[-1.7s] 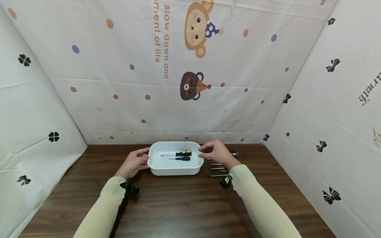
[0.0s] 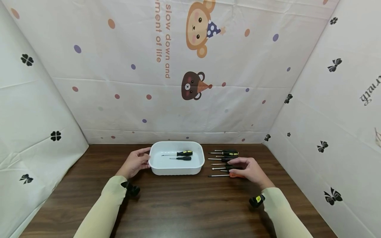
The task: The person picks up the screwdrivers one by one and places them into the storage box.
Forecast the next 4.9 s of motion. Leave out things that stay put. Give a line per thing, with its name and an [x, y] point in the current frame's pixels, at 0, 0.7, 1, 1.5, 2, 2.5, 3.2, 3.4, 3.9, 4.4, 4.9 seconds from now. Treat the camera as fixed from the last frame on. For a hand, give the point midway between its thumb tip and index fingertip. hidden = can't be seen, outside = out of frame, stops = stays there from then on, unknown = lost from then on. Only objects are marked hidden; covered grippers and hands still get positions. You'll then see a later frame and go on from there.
orange-handled screwdriver: [231, 175] [231, 175] [231, 175] [232, 175] [231, 176] [231, 176] [232, 176] [233, 175] [232, 168] [224, 159] [213, 155]
right hand: [232, 168] [241, 170] [244, 170] [245, 172] [243, 175] [243, 178] [244, 178] [245, 177] [245, 171] [239, 161] [226, 156]

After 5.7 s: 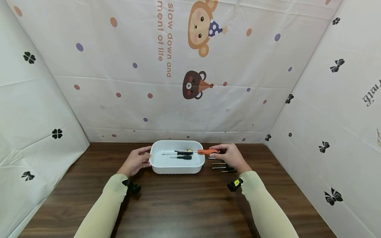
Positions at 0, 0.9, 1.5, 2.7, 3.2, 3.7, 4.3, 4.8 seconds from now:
orange-handled screwdriver: [199, 152] [186, 153] [180, 155] [179, 159] stops
right hand: [211, 153] [197, 153] [189, 155] [188, 163] [188, 164] [188, 164] [188, 164] [189, 159]

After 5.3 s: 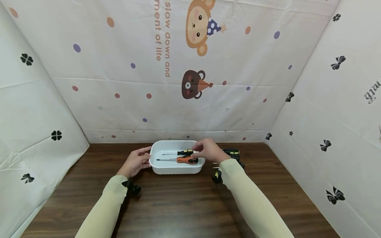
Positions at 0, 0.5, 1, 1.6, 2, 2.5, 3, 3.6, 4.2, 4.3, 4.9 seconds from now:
right hand: [193, 154] [202, 154] [210, 157] [221, 161] [226, 165] [231, 168] [234, 170] [235, 171] stops

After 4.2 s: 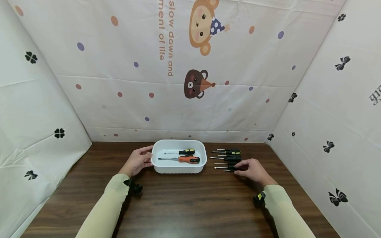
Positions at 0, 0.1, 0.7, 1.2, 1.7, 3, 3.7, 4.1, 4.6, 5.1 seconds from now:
small black screwdriver: [232, 171] [232, 171] [232, 171] [232, 171] [232, 171] [227, 163] [217, 157] [210, 155] [202, 155] [192, 157]
right hand: [237, 172] [237, 173] [238, 173] [238, 175] [239, 175] [233, 166] [223, 158] [217, 157] [208, 156] [198, 158]

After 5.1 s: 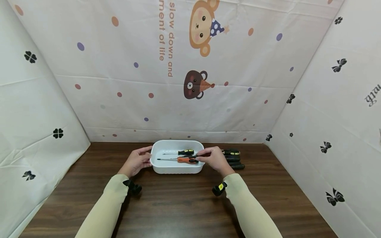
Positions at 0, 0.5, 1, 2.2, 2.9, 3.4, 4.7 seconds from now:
small black screwdriver: [192, 157] [186, 159] [183, 160] [182, 164] stops
right hand: [197, 159] [191, 161] [188, 161] [189, 165] [189, 164] [189, 165] [191, 157]

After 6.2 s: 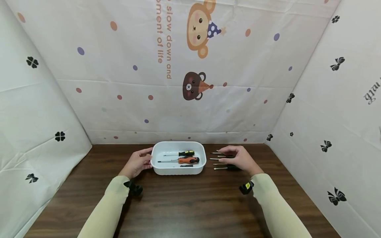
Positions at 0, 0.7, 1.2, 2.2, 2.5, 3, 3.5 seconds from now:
right hand: [221, 157] [234, 160] [235, 163] [237, 168] [238, 170] stops

